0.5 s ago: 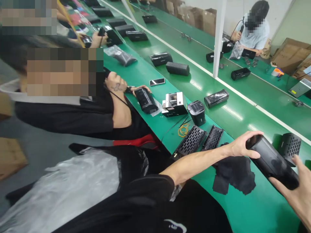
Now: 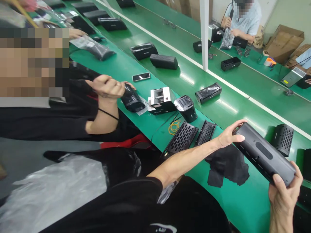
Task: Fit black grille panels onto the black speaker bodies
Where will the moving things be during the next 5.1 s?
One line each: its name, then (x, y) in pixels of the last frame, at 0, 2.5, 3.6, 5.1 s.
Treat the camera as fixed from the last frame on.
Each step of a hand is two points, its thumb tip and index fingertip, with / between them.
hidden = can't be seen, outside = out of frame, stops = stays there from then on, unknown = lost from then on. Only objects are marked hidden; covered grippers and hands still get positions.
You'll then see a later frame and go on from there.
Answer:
black speaker body: (208, 93) (217, 97) (250, 140) (235, 147)
left hand: (245, 140)/(247, 123) (215, 106)/(208, 95) (237, 148)/(242, 133) (208, 166)/(207, 170)

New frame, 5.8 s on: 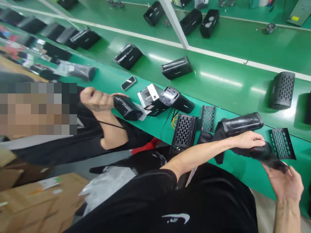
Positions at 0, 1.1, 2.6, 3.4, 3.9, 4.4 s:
black perforated grille panel: (283, 143) (283, 143) (269, 137) stops
black mesh fabric sheet: (260, 154) (276, 146) (269, 138) stops
left hand: (265, 146)/(262, 149) (282, 131)/(279, 130) (256, 123)/(252, 120) (254, 126)/(254, 120) (254, 127)/(253, 121) (253, 128)/(253, 121)
right hand: (291, 166)/(283, 164) (289, 151)/(291, 157) (287, 143)/(292, 146) (288, 145)/(292, 147) (290, 144)/(293, 147) (287, 143)/(293, 147)

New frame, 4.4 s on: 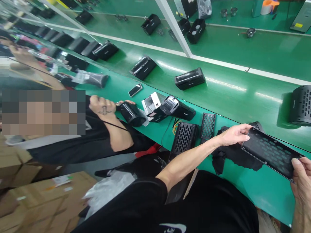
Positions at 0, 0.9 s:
left hand: (253, 140)/(255, 131) (246, 133)/(248, 126)
right hand: (290, 159)/(298, 161) (286, 154)/(294, 156)

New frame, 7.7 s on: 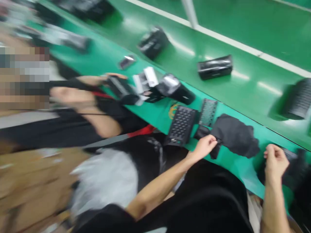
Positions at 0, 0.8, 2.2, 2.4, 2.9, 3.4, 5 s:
black perforated grille panel: hidden hidden (239, 160) (243, 160) (249, 163) (250, 167) (284, 172)
black mesh fabric sheet: hidden hidden (239, 159) (243, 159) (249, 163) (250, 167) (284, 172)
left hand: (217, 143)/(217, 143) (250, 143)/(245, 139) (233, 151)/(233, 144) (233, 153)/(236, 143) (237, 149)/(238, 144) (238, 153)/(240, 143) (257, 160)/(269, 142)
right hand: (279, 148)/(280, 150) outside (251, 166)/(250, 156) (254, 164)/(255, 161) (263, 171)/(266, 172) (268, 174)/(267, 169) (300, 183)/(301, 176)

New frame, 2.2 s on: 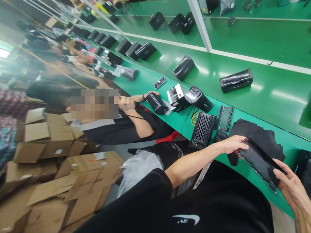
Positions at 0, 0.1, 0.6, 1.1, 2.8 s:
black perforated grille panel: (259, 163) (263, 163) (270, 165) (272, 169) outside
black mesh fabric sheet: (259, 162) (263, 162) (270, 165) (272, 169) outside
left hand: (251, 152)/(251, 146) (252, 154)/(254, 146) (255, 150)/(256, 145) (257, 153)/(258, 144) (277, 155)/(289, 139)
right hand: (273, 168)/(271, 160) (276, 167)/(277, 166) (288, 174)/(293, 177) (294, 177)/(292, 173) outside

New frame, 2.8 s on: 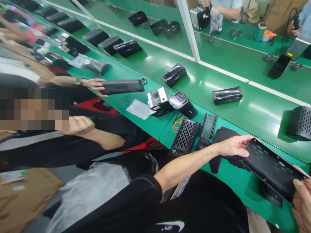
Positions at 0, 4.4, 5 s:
black speaker body: (270, 192) (281, 137) (256, 152)
black perforated grille panel: (276, 171) (263, 143) (250, 163)
left hand: (252, 160)/(260, 146) (247, 135)/(262, 140) (235, 145)/(239, 125)
right hand: (290, 180)/(293, 177) (262, 157)/(298, 135) (266, 172)/(283, 155)

